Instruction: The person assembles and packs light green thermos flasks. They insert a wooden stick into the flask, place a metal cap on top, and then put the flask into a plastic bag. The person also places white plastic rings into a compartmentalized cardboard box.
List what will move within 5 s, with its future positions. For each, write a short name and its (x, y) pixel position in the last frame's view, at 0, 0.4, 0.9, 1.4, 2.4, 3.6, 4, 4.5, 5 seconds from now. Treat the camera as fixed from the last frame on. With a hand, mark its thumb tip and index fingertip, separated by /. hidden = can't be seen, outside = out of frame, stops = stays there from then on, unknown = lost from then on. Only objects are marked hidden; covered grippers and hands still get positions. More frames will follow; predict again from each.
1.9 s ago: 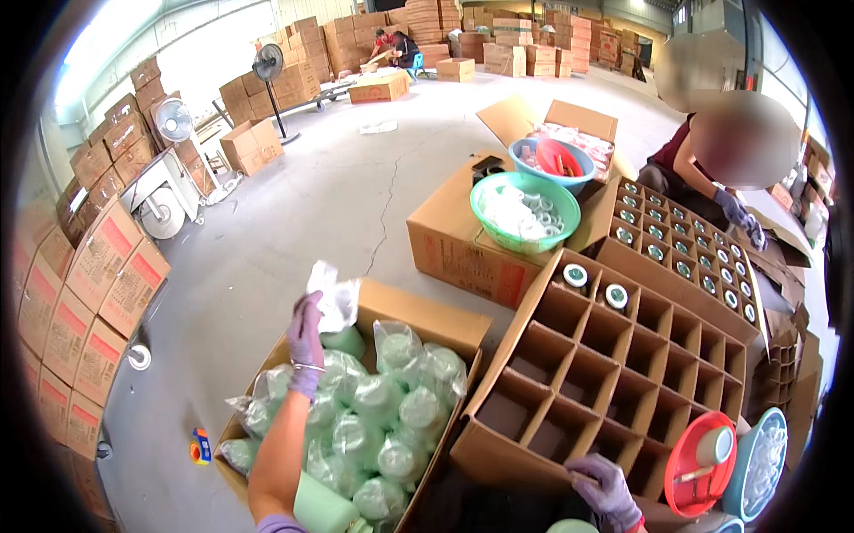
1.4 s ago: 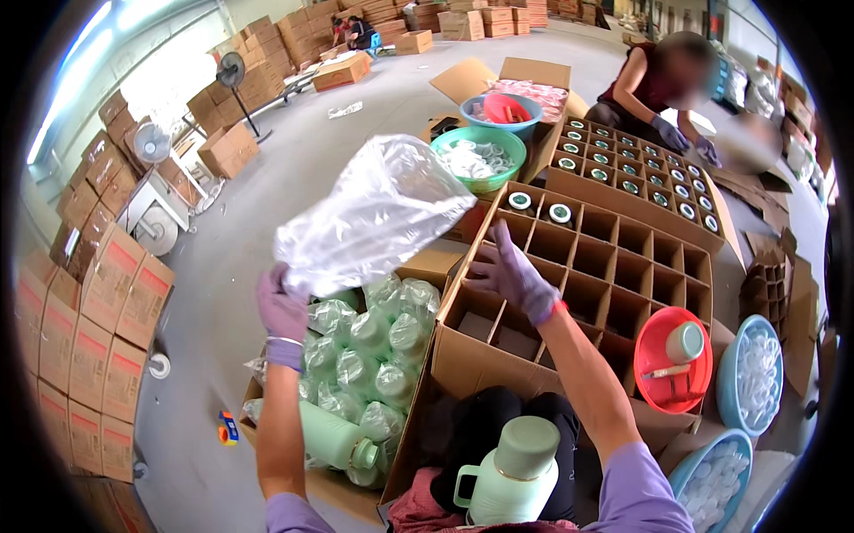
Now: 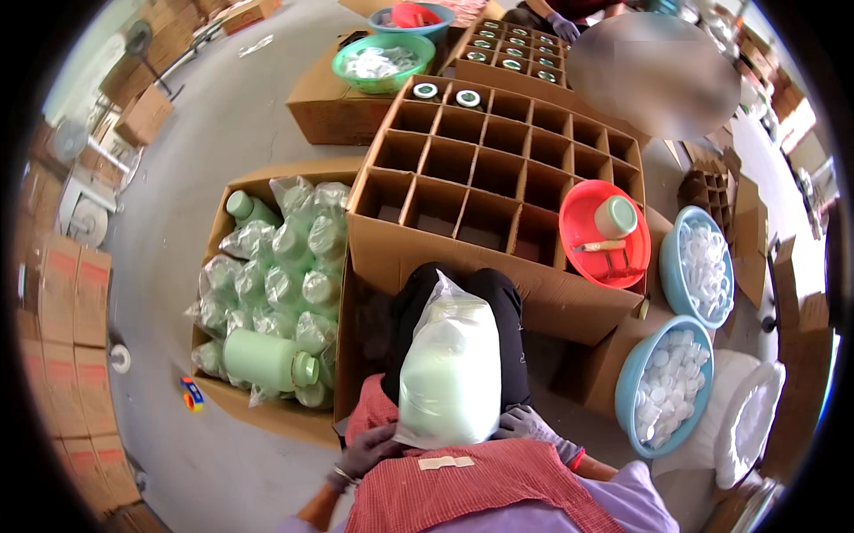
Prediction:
light green thermos flask: (450, 373) (425, 367) (237, 238) (247, 225) (265, 201) stops
clear plastic bag: (450, 362) (412, 359) (232, 236) (245, 226) (265, 199) stops
light green thermos flask: (252, 212) (252, 212) (252, 212) (251, 214) (250, 218) (428, 355) (441, 376) (452, 383) (465, 383)
light green cup lid: (239, 204) (239, 204) (239, 204) (241, 207) (246, 213) (411, 297) (437, 316) (652, 213) (596, 198)
left hand: (389, 426)/(393, 411) (390, 386)/(392, 369) (269, 261)/(270, 259) (269, 225)/(268, 232) (258, 241)/(239, 240) (422, 266)/(445, 254) (412, 295)/(412, 263) (436, 337)/(424, 302) (430, 370)/(433, 310)
right hand: (500, 441)/(494, 434) (494, 430)/(490, 425) (232, 386)/(198, 363) (313, 209)/(308, 202) (344, 196)/(345, 188) (416, 325)/(422, 286) (440, 332)/(440, 285) (637, 221)/(654, 207) (577, 206)/(594, 192)

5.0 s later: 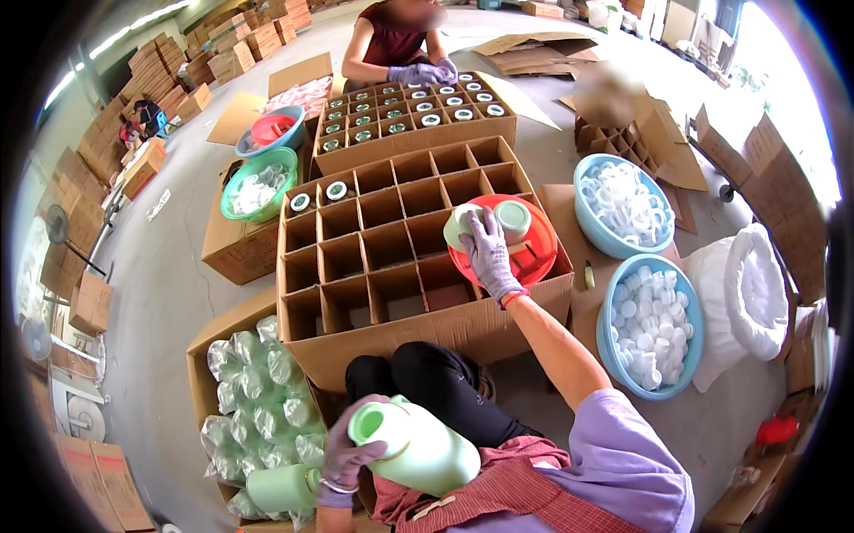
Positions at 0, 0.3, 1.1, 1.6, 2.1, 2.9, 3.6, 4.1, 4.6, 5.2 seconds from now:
light green thermos flask: (418, 446) (296, 409) (210, 393) (287, 410) (323, 388) (268, 330) (288, 326) (295, 328) (307, 334) (407, 415)
small knife with wooden handle: (515, 248) hidden hidden hidden (516, 302) (377, 371) (368, 422) (386, 414) (472, 279) (502, 274)
left hand: (385, 448)/(372, 399) (309, 444)/(252, 384) (176, 405)/(155, 387) (304, 421)/(259, 363) (361, 412)/(314, 352) (349, 367)/(328, 347) (356, 362)/(301, 347) (347, 367)/(309, 350) (340, 353)/(273, 326) (342, 405)/(355, 389)
right hand: (464, 236)/(472, 214) (475, 255)/(477, 239) (505, 255)/(502, 248) (508, 257)/(503, 257) (494, 281)/(480, 269) (389, 387)/(403, 381) (344, 385)/(327, 404) (343, 385)/(339, 410) (468, 286)/(475, 284) (409, 407)/(402, 393)

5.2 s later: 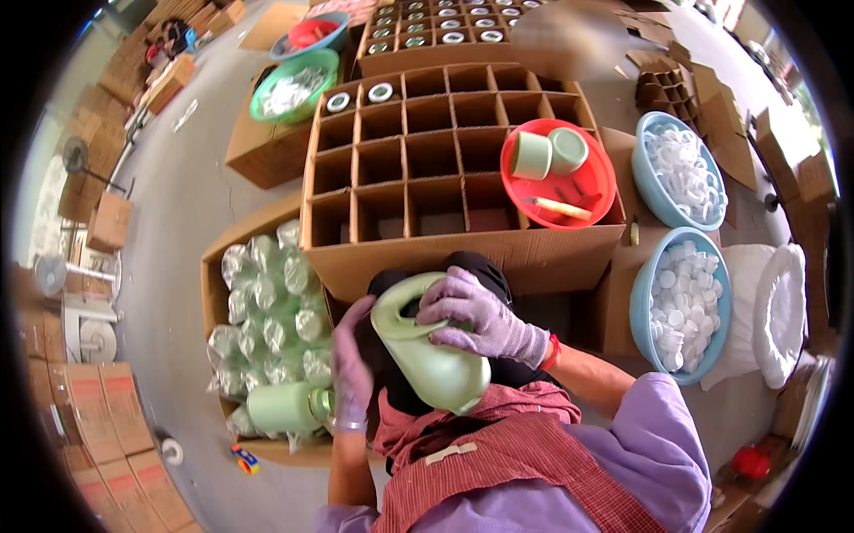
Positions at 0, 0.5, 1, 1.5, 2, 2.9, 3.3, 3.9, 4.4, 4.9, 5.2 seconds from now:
light green thermos flask: (434, 346) (441, 362) (432, 377) (424, 355) (430, 337) (434, 349) (434, 349) (435, 363) (382, 382) (384, 370) (384, 365)
round green thermos base with black center: (407, 304) (437, 323) (429, 326) (393, 239) (459, 157) stops
silver glass thermos liner: (380, 93) (380, 93) (380, 93) (380, 93) (380, 93) (371, 198) (367, 236) (386, 306) (403, 359) (401, 349) (411, 332)
left hand: (362, 326)/(377, 309) (375, 330)/(385, 310) (416, 365)/(412, 302) (405, 282)/(399, 245) (409, 272)/(411, 245) (331, 225)/(360, 201) (344, 254)/(342, 220) (386, 347)/(383, 305) (374, 393)/(378, 372) (375, 383)/(381, 363) (364, 375)/(372, 356)
right hand: (439, 338)/(432, 321) (479, 325)/(468, 288) (465, 327)/(444, 287) (403, 251)/(389, 219) (402, 119)/(408, 106) (383, 217)/(358, 175) (400, 268)/(392, 217) (471, 386)/(465, 349) (429, 401)/(391, 332) (412, 386)/(393, 299) (421, 376)/(403, 291)

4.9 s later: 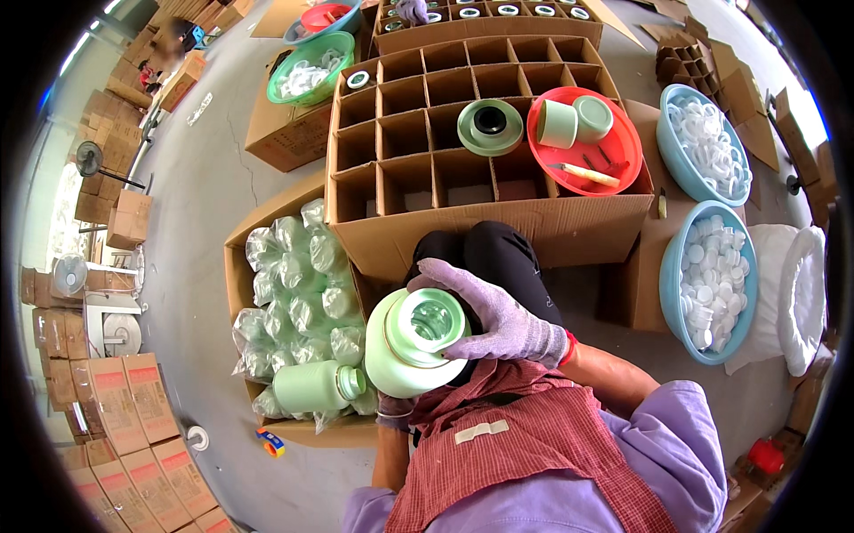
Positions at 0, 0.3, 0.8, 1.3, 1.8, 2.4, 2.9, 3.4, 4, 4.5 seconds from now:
light green thermos flask: (414, 342) (414, 337) (468, 335) (467, 332) (467, 332) (474, 345) (500, 343) (490, 353) (501, 279) (511, 291)
round green thermos base with black center: (490, 127) (490, 127) (490, 127) (409, 186) (415, 208) (458, 305) (514, 312) (535, 334) (545, 258) (553, 265)
silver glass thermos liner: (431, 320) (441, 302) (464, 316) (457, 315) (457, 315) hidden hidden hidden hidden hidden
left hand: (403, 358)/(410, 338) (392, 349)/(401, 330) (466, 308)/(444, 309) (407, 203)/(407, 178) (428, 243)/(407, 190) (457, 344)/(461, 297) (452, 326)/(457, 309) (467, 330)/(475, 306) (422, 251)/(432, 231) (450, 241)/(468, 233)
right hand: (444, 356)/(424, 266) (452, 345)/(434, 256) (495, 181)/(479, 160) (428, 184)/(426, 165) (427, 236)/(414, 187) (444, 275)/(436, 268) (510, 333)/(520, 288) (511, 332)/(494, 271) (539, 215)/(519, 196) (545, 227)/(523, 211)

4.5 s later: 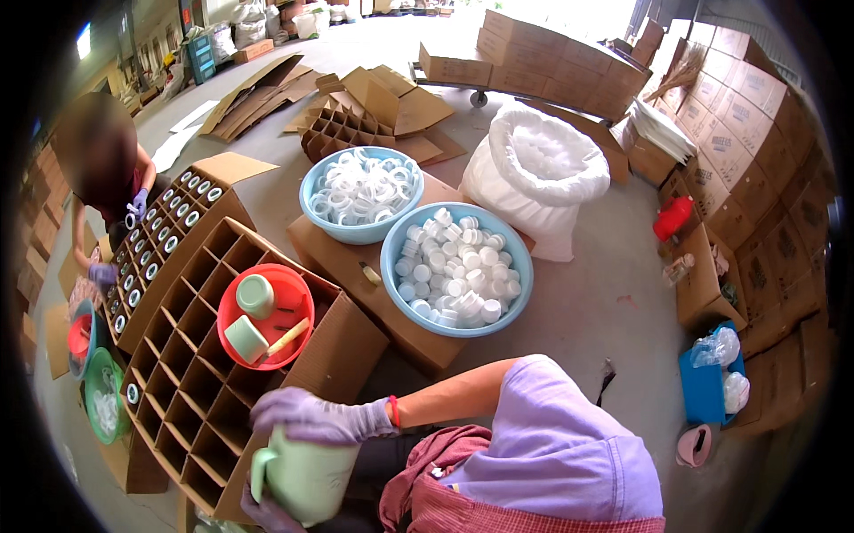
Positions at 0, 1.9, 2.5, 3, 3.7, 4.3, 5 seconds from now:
light green thermos flask: (310, 469) (312, 515) (314, 510) (312, 516) (315, 515) (311, 511) (324, 515)
small knife with wooden handle: (287, 337) (287, 337) (287, 337) (287, 337) (279, 309) (270, 313) (270, 313)
round green thermos base with black center: (315, 426) (292, 497) (295, 492) (292, 497) (292, 495) (296, 493) (314, 493)
red two-pronged wrench: (290, 317) hidden hidden hidden hidden (303, 431) (290, 477)
left hand: (253, 476)/(257, 460) outside/(283, 528) (287, 531)/(276, 521) outside/(275, 527) outside/(278, 527) (276, 521)/(285, 517) (278, 525)/(290, 520)
right hand: (274, 421)/(261, 420) (283, 352)/(265, 347) (292, 319)/(290, 310) (300, 312)/(293, 315) (302, 314)/(295, 311) (294, 434)/(286, 432) (304, 490)/(302, 477)

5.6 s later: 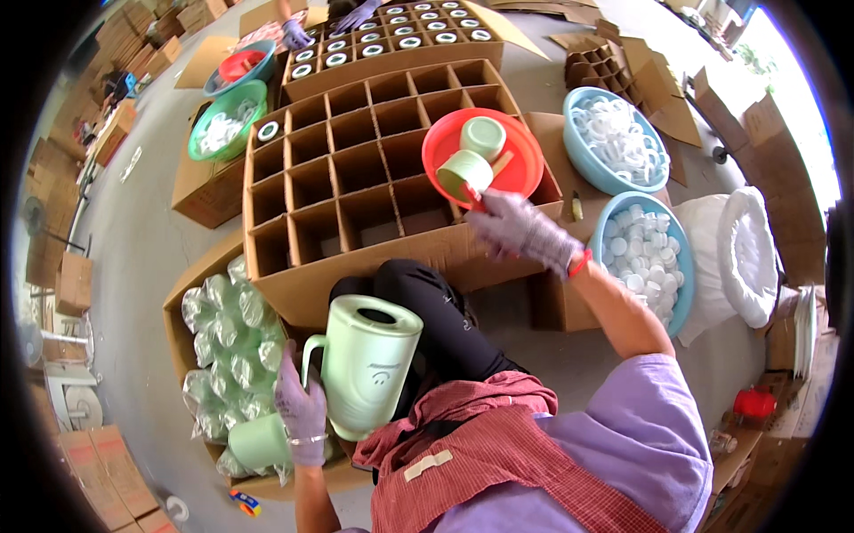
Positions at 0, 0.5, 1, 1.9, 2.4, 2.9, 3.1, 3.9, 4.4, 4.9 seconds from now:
light green thermos flask: (367, 366) (337, 365) (339, 337) (332, 304) (337, 276) (279, 292) (286, 293) (413, 355) (427, 364) (427, 364)
light green cup lid: (464, 175) (464, 175) (464, 175) (464, 175) (397, 241) (363, 246) (360, 256) (388, 295) (420, 310) (420, 310)
round green thermos base with black center: (376, 316) (294, 321) hidden hidden hidden hidden hidden hidden hidden hidden
red two-pronged wrench: (475, 200) (524, 177) stops
white plastic stopper: hidden hidden (622, 297) (402, 269) hidden hidden hidden hidden hidden hidden
left hand: (307, 364)/(297, 340) (304, 376)/(309, 364) (324, 383)/(330, 380) (331, 358)/(335, 345) (335, 340)/(341, 326) (295, 354)/(294, 335) (296, 346)/(300, 332) (360, 389)/(356, 363) (345, 361)/(327, 352) (266, 332)/(266, 324)
right hand: (474, 218)/(479, 223) (607, 219)/(609, 214) (621, 308)/(619, 287) (439, 220)/(442, 179) (403, 287)/(403, 200) (360, 233)/(350, 207) (359, 286)/(340, 236) (363, 289)/(353, 284) (370, 266)/(365, 261) (353, 277)/(343, 264)

